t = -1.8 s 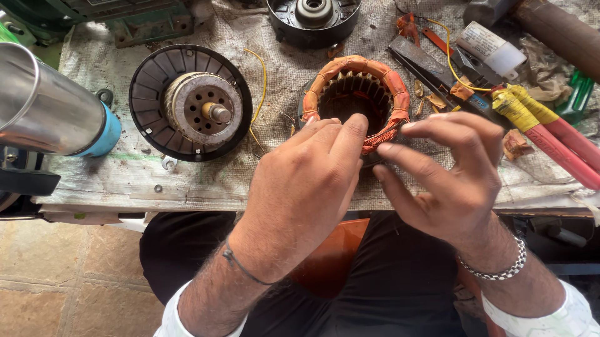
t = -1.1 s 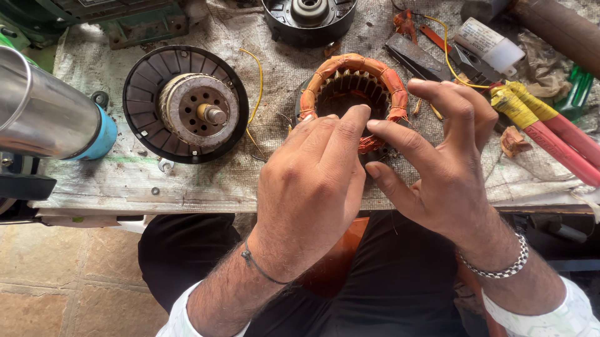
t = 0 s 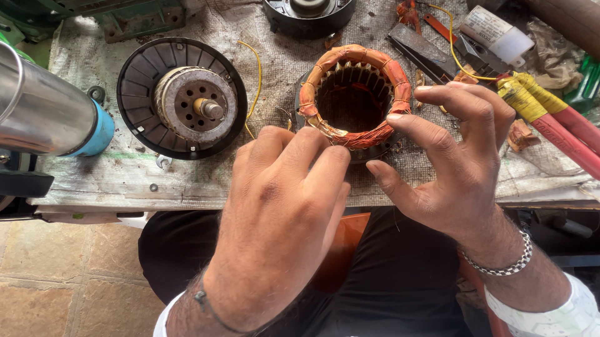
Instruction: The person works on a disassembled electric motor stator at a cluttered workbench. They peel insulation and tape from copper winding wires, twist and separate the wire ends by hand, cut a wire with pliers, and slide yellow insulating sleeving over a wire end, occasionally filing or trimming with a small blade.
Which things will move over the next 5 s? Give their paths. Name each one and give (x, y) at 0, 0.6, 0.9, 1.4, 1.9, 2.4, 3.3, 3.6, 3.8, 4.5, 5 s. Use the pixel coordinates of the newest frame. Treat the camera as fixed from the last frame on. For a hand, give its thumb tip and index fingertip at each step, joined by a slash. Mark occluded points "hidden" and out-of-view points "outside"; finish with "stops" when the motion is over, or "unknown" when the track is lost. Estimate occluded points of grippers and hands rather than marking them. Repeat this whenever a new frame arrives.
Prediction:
copper-wound motor stator: (354, 98) (357, 97) (356, 97) (357, 97) (356, 97) (354, 98) (354, 97) (353, 97) (355, 97) (353, 97) (363, 87)
left hand: (341, 185)/(342, 161) (308, 148)/(294, 146) (303, 166)/(297, 160) (311, 149)/(308, 125) (328, 194)/(322, 196) (357, 198)/(351, 212) (377, 159)/(366, 130) (371, 138)/(369, 126) (374, 136)/(369, 125) (359, 134)/(366, 120) (345, 129)/(363, 109)
right hand: (365, 161)/(397, 119) (367, 165)/(395, 131) (357, 174)/(371, 123) (354, 182)/(362, 134) (363, 174)/(398, 119) (432, 140)/(437, 120) (436, 129)/(445, 118) (434, 128)/(444, 117) (435, 130)/(444, 116) (446, 130)/(445, 116) (410, 135)/(417, 120)

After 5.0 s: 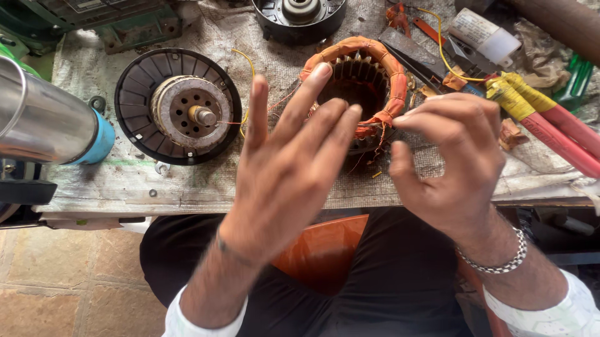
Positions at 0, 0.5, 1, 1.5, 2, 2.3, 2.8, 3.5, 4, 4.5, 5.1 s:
thin copper wire end: (394, 126) (398, 127) (406, 124) (407, 131) (406, 126) (411, 120) (409, 116) (404, 124) (407, 123) (401, 120) (406, 121)
left hand: (336, 132)/(354, 112) (363, 205)/(359, 204) (403, 199)/(414, 182) (388, 189)/(394, 168) (389, 151)/(388, 125) (400, 130)/(399, 108) (388, 130)/(397, 112) (384, 130)/(396, 112) (388, 131)/(394, 114) (389, 131)/(393, 113) (381, 132)/(394, 111)
right hand: (401, 137)/(407, 121) (402, 130)/(416, 125) (419, 126)/(430, 129) (421, 137)/(429, 140) (420, 125)/(429, 129) (417, 120)/(428, 125) (429, 117)/(430, 118) (409, 124)/(418, 126) (432, 111)/(442, 108) (403, 128)/(432, 120) (405, 125)/(429, 117)

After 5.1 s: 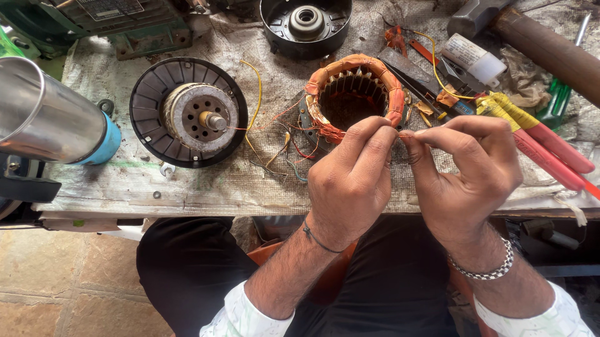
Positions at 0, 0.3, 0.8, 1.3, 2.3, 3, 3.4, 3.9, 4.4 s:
left hand: (379, 143)/(391, 124) (382, 143)/(392, 124) (381, 142)/(392, 126) (383, 144)/(391, 124) (385, 142)/(397, 126) (383, 143)/(393, 121) (383, 143)/(393, 124) (387, 145)/(393, 125) (354, 190)/(348, 173)
right hand: (401, 137)/(423, 130) (402, 136)/(416, 132) (404, 140)/(412, 142) (407, 134)/(422, 129) (425, 130)/(421, 146) (409, 138)/(416, 134) (415, 128)/(414, 137) (403, 134)/(419, 133) (405, 138)/(421, 134)

